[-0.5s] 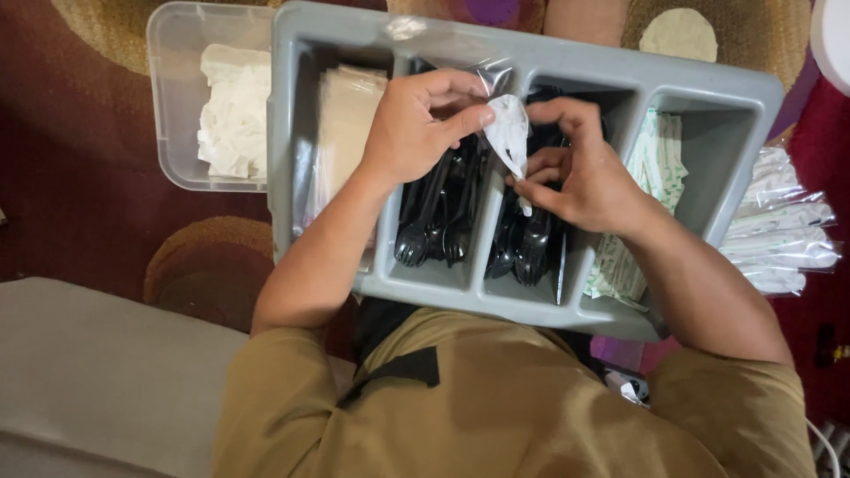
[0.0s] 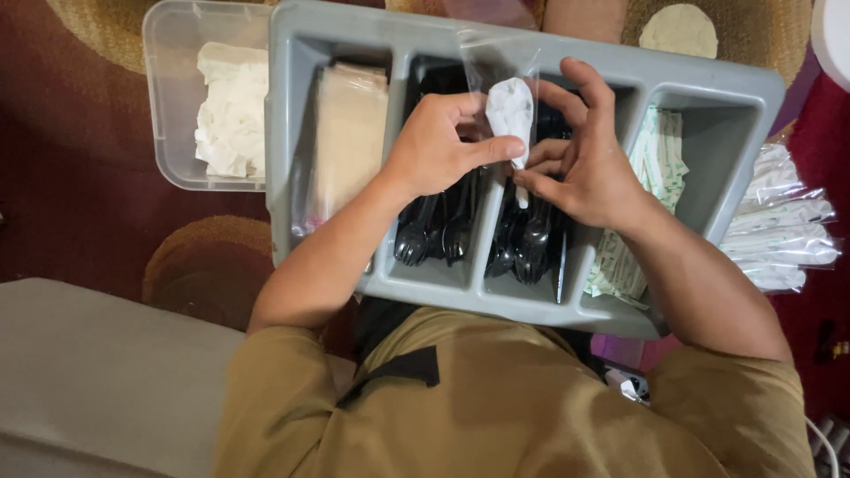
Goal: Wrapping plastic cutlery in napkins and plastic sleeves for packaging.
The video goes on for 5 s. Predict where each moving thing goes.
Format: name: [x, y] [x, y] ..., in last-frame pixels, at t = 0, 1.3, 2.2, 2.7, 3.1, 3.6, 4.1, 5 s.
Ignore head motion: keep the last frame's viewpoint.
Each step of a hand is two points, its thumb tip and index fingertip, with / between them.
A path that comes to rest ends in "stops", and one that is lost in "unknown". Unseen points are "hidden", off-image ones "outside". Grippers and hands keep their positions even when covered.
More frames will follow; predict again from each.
white napkin-wrapped cutlery: [514, 133] [477, 97] [475, 95] [476, 95] [486, 100] [501, 110] [505, 116] [506, 121]
clear plastic sleeve: [499, 80] [453, 30] [442, 21] [444, 18] [448, 36] [462, 46] [467, 69] [470, 88]
green-and-white wrapped toothpick: hidden hidden hidden [654, 175] [600, 153] [530, 183] [530, 178] [524, 159]
left hand: [520, 150]/[518, 129] [493, 102]/[483, 96] [497, 99]/[474, 100] [492, 100]/[470, 100] [505, 104]/[481, 109] [520, 119]/[496, 120] [529, 119]/[501, 122] [529, 125]/[505, 131]
right hand: [520, 177]/[562, 71] [660, 149]/[670, 159] [654, 156]/[662, 165] [676, 147]/[694, 153] [603, 180]/[610, 152] [526, 189]/[532, 173] [521, 180]/[530, 164] [526, 161]/[528, 157]

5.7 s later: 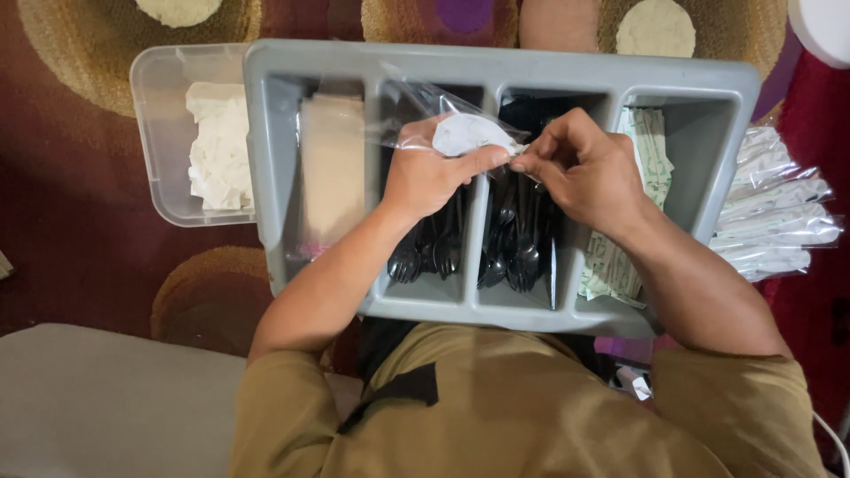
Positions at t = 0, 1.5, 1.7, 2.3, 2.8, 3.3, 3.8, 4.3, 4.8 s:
white napkin-wrapped cutlery: [489, 139] [460, 115] [446, 121] [427, 110] [402, 125] [382, 121] [502, 138] [549, 90] [567, 80]
clear plastic sleeve: [445, 117] [436, 108] [432, 113] [417, 106] [404, 118] [387, 118] [501, 160] [540, 111] [558, 102]
green-and-white wrapped toothpick: hidden [491, 129] [466, 129] [433, 119] [411, 133] [392, 131] [499, 160] [537, 114] [551, 106]
left hand: [505, 150]/[484, 144] [489, 123]/[471, 124] [507, 137]/[497, 125] [495, 132]/[489, 110] [507, 143]/[506, 124] [498, 144]/[502, 126] [511, 253]/[528, 203] [496, 182]/[493, 181] [497, 181]/[488, 192]
right hand: [518, 158]/[540, 152] [528, 138]/[546, 119] [517, 141]/[539, 121] [518, 141]/[523, 135] [505, 141]/[505, 138] [525, 141]/[528, 138] [530, 170]/[502, 122] [575, 107]/[559, 61] [595, 96]/[591, 45]

